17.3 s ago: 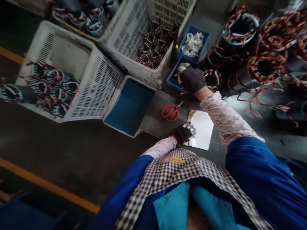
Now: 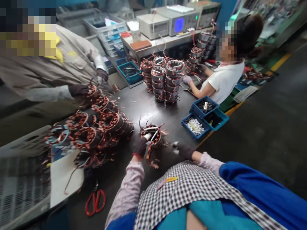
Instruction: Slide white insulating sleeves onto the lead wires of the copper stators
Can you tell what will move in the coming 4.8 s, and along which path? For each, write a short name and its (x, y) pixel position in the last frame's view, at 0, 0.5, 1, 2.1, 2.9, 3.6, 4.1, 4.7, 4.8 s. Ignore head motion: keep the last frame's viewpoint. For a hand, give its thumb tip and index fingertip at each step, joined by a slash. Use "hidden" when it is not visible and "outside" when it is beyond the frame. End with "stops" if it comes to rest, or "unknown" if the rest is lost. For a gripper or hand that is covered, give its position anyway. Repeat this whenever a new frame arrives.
copper-wound stator with lead wires: (153, 137) (163, 139) (167, 140) (173, 139) (175, 140) (174, 139) (175, 140) (173, 138) (173, 138)
left hand: (153, 134)/(151, 132) (162, 137)/(153, 131) (161, 134)/(151, 131) (174, 132)/(168, 132) (177, 131)/(172, 132) (177, 135)/(171, 131) (180, 130)/(174, 132) (174, 134)/(169, 133) (174, 134)/(169, 133)

